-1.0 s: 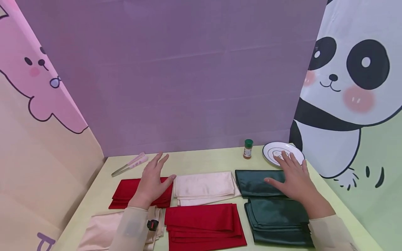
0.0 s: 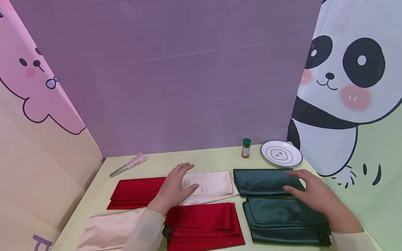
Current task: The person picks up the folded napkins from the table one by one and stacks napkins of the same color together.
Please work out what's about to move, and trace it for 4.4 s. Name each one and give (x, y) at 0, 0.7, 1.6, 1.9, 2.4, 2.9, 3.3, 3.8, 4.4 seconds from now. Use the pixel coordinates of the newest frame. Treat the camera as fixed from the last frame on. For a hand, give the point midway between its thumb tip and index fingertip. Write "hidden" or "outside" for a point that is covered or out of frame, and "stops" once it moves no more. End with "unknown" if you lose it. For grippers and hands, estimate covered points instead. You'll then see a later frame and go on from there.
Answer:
left hand: (203, 173) (219, 180) (241, 193) (247, 199) (253, 199) (256, 201) stops
right hand: (289, 179) (297, 183) (305, 188) (308, 190) (311, 194) (313, 200) (313, 203) (314, 206) (314, 201)

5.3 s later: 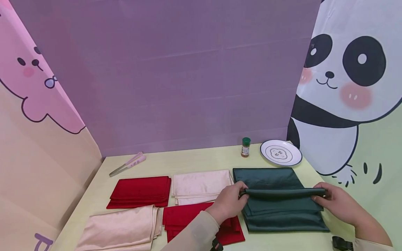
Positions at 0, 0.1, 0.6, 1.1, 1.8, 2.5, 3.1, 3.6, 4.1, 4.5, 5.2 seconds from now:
dark green folded satin napkin: (285, 210) (285, 209) (284, 205) (282, 200) (279, 189) (271, 178) (267, 181) (267, 182) (269, 182) stops
left hand: (255, 191) (255, 190) (254, 187) (252, 182) (250, 172) (243, 164) (240, 164) (240, 166) (242, 167) (244, 169) (245, 170)
right hand: (314, 194) (313, 193) (313, 188) (313, 182) (310, 173) (301, 160) (296, 168) (292, 168) (296, 169) (299, 168) (301, 169)

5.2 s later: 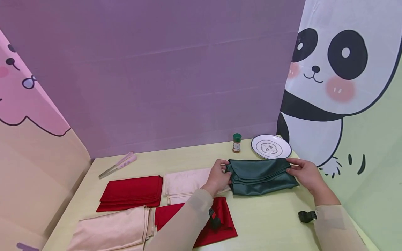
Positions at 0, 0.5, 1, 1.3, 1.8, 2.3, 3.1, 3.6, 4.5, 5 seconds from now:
left hand: (236, 166) (236, 166) (235, 165) (236, 166) (233, 165) (227, 164) (211, 171) (193, 175) (174, 192) (175, 198)
right hand: (290, 163) (292, 165) (292, 168) (291, 170) (293, 167) (292, 162) (276, 159) (265, 161) (243, 169) (230, 181)

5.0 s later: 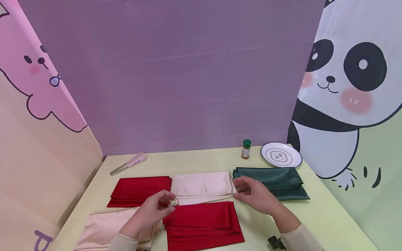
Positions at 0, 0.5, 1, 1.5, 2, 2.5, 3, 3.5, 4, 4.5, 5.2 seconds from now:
red folded satin napkin: (203, 225) (203, 225) (203, 225) (204, 227) (204, 228) (204, 229) (206, 228) (208, 225) (209, 224) (210, 223) (209, 219)
left hand: (184, 199) (186, 202) (186, 206) (188, 211) (189, 209) (191, 208) (191, 207) (190, 207) (191, 211) (190, 214) (188, 206)
right hand: (239, 186) (235, 198) (235, 204) (236, 206) (236, 207) (235, 209) (239, 210) (239, 205) (239, 201) (241, 201) (241, 197)

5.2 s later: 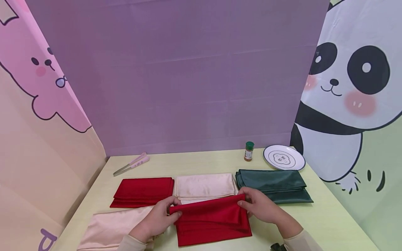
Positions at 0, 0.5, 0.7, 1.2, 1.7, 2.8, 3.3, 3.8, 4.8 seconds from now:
red folded satin napkin: (212, 220) (210, 214) (210, 214) (211, 211) (210, 208) (197, 196) (186, 192) (175, 189) (159, 185)
left hand: (190, 207) (189, 200) (191, 199) (190, 197) (189, 193) (174, 185) (165, 180) (155, 177) (143, 174)
right hand: (243, 199) (243, 195) (242, 193) (242, 190) (241, 186) (228, 173) (219, 171) (209, 169) (192, 167)

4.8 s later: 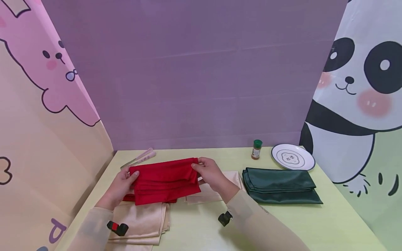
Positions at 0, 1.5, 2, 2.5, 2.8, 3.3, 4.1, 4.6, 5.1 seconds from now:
red folded satin napkin: (165, 181) (154, 177) (150, 180) (149, 182) (149, 183) stops
left hand: (150, 169) (140, 165) (137, 167) (137, 169) (136, 171) (134, 172) (134, 175) stops
right hand: (199, 164) (189, 164) (185, 169) (184, 172) (183, 174) stops

